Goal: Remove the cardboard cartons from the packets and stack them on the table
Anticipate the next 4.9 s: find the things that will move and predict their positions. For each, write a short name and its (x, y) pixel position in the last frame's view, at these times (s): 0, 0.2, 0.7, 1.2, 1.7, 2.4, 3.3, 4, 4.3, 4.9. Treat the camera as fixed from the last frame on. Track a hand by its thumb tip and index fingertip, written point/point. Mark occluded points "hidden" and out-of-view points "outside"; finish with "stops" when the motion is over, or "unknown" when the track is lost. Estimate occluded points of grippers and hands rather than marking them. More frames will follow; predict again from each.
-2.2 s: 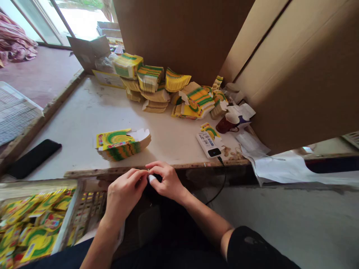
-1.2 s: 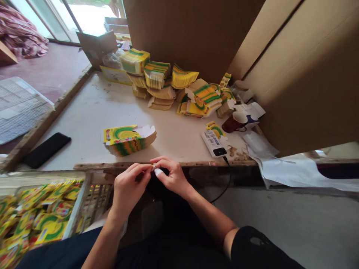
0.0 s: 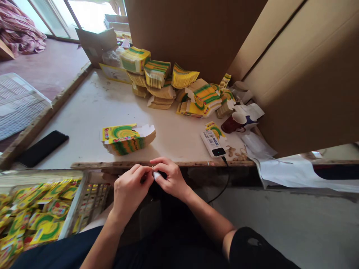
left hand: (147, 170)/(151, 174) (145, 168)/(148, 172) (147, 169)/(152, 168) (150, 170)/(155, 171) (150, 171)/(154, 173) (151, 172)/(155, 175) (154, 173)/(154, 177) (154, 173)/(156, 175) (154, 175)/(157, 177) (152, 173)/(154, 174)
right hand: (155, 173)/(151, 176) (153, 173)/(150, 176) (157, 167)/(156, 172) (159, 172)/(153, 176) (157, 175)/(153, 179) (157, 177)/(155, 180) (157, 177)/(157, 181) (158, 175)/(159, 179) (158, 177)/(160, 182) (159, 176)/(157, 179)

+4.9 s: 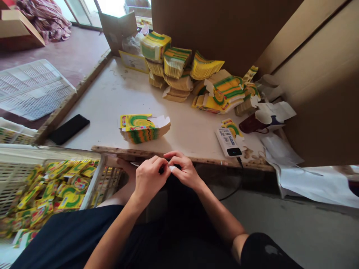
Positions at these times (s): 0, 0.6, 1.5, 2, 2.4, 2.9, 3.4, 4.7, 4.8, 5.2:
left hand: (164, 164)/(166, 166) (162, 165)/(165, 167) (155, 157)/(161, 158) (166, 164)/(168, 168) (149, 153)/(151, 156) (174, 167)/(174, 171) (175, 164)/(169, 172) (163, 162)/(169, 165) (165, 161)/(167, 162) (168, 159)/(165, 167)
right hand: (171, 168)/(169, 171) (171, 170)/(169, 174) (178, 167)/(176, 172) (175, 169)/(174, 174) (181, 175)/(180, 181) (179, 173)/(177, 178) (177, 173)/(175, 178) (187, 174)/(173, 154) (185, 178)/(173, 155) (170, 181)/(165, 153)

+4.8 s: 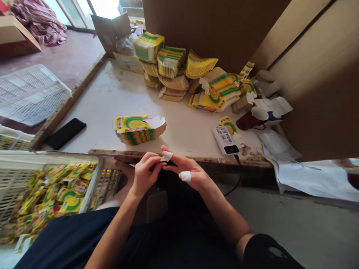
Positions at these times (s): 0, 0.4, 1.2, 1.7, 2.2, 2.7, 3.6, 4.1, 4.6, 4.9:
yellow and green carton: (136, 123) (136, 123) (136, 123) (136, 123) (136, 123) (136, 123) (136, 123) (137, 123) (103, 169) (85, 188)
left hand: (162, 161)/(164, 163) (164, 159)/(161, 167) (163, 160)/(163, 166) (161, 160)/(155, 164) (155, 162)/(160, 164) (154, 157)/(159, 158) (119, 162)/(122, 158) (111, 166)/(119, 163) (91, 180)/(107, 159) (39, 200)/(82, 177)
right hand: (180, 178)/(167, 155) (167, 181)/(161, 153) (172, 186)/(163, 155) (175, 173)/(159, 162) (176, 157)/(157, 166) (176, 157)/(155, 162) (148, 145)/(153, 150) (149, 130)/(143, 122) (126, 170)/(117, 152) (115, 196)/(108, 180)

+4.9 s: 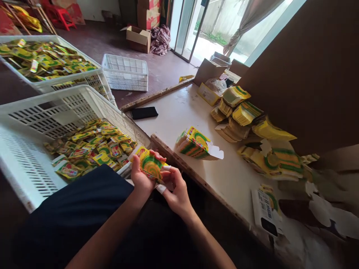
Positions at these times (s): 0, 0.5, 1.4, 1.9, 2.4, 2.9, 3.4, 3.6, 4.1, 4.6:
yellow and green carton: (150, 164) (170, 164) (184, 181) (182, 187) (182, 179) (175, 177) (173, 172) (132, 139) hidden hidden
yellow and green carton: (200, 140) (200, 140) (200, 140) (200, 140) (200, 140) (200, 140) (200, 140) (200, 140) (199, 140) (163, 168)
right hand: (158, 186)/(162, 169) (176, 174)/(175, 173) (187, 177)/(176, 163) (182, 183)/(176, 167) (186, 179)/(190, 160) (182, 188)/(176, 178) (178, 183)/(189, 157) (202, 156)/(207, 144) (204, 151)/(206, 140) (171, 181)/(179, 162)

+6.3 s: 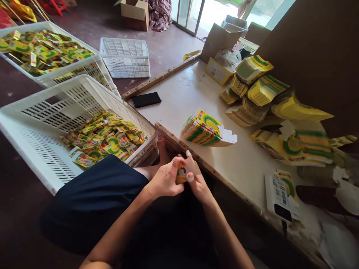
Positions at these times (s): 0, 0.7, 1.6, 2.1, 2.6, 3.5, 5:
yellow and green carton: (182, 171) (181, 170) (130, 134) hidden hidden hidden hidden
yellow and green carton: (211, 124) (211, 124) (211, 124) (211, 122) (149, 159) (185, 165) (179, 165)
left hand: (180, 183)/(185, 164) (178, 175)/(181, 161) (153, 146)/(125, 128) (174, 158)/(170, 146) (140, 151)/(157, 151) (182, 179)/(186, 157) (181, 174)/(179, 158)

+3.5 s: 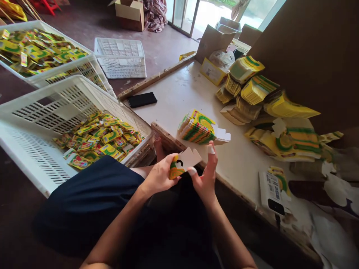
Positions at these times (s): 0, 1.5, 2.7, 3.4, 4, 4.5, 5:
yellow and green carton: (205, 123) (205, 123) (159, 155) (170, 159) (171, 155) (173, 157) (176, 157)
left hand: (179, 177)/(182, 155) (178, 173)/(175, 157) (146, 166)/(162, 145) (167, 157)/(167, 154) (168, 155)/(171, 151) (169, 157)/(172, 152) (169, 158)/(172, 154)
right hand: (186, 165)/(195, 147) (185, 166)/(181, 163) (173, 166)/(175, 151) (177, 168)/(178, 165) (177, 166)/(178, 165) (174, 168)/(179, 167) (173, 167)/(181, 171)

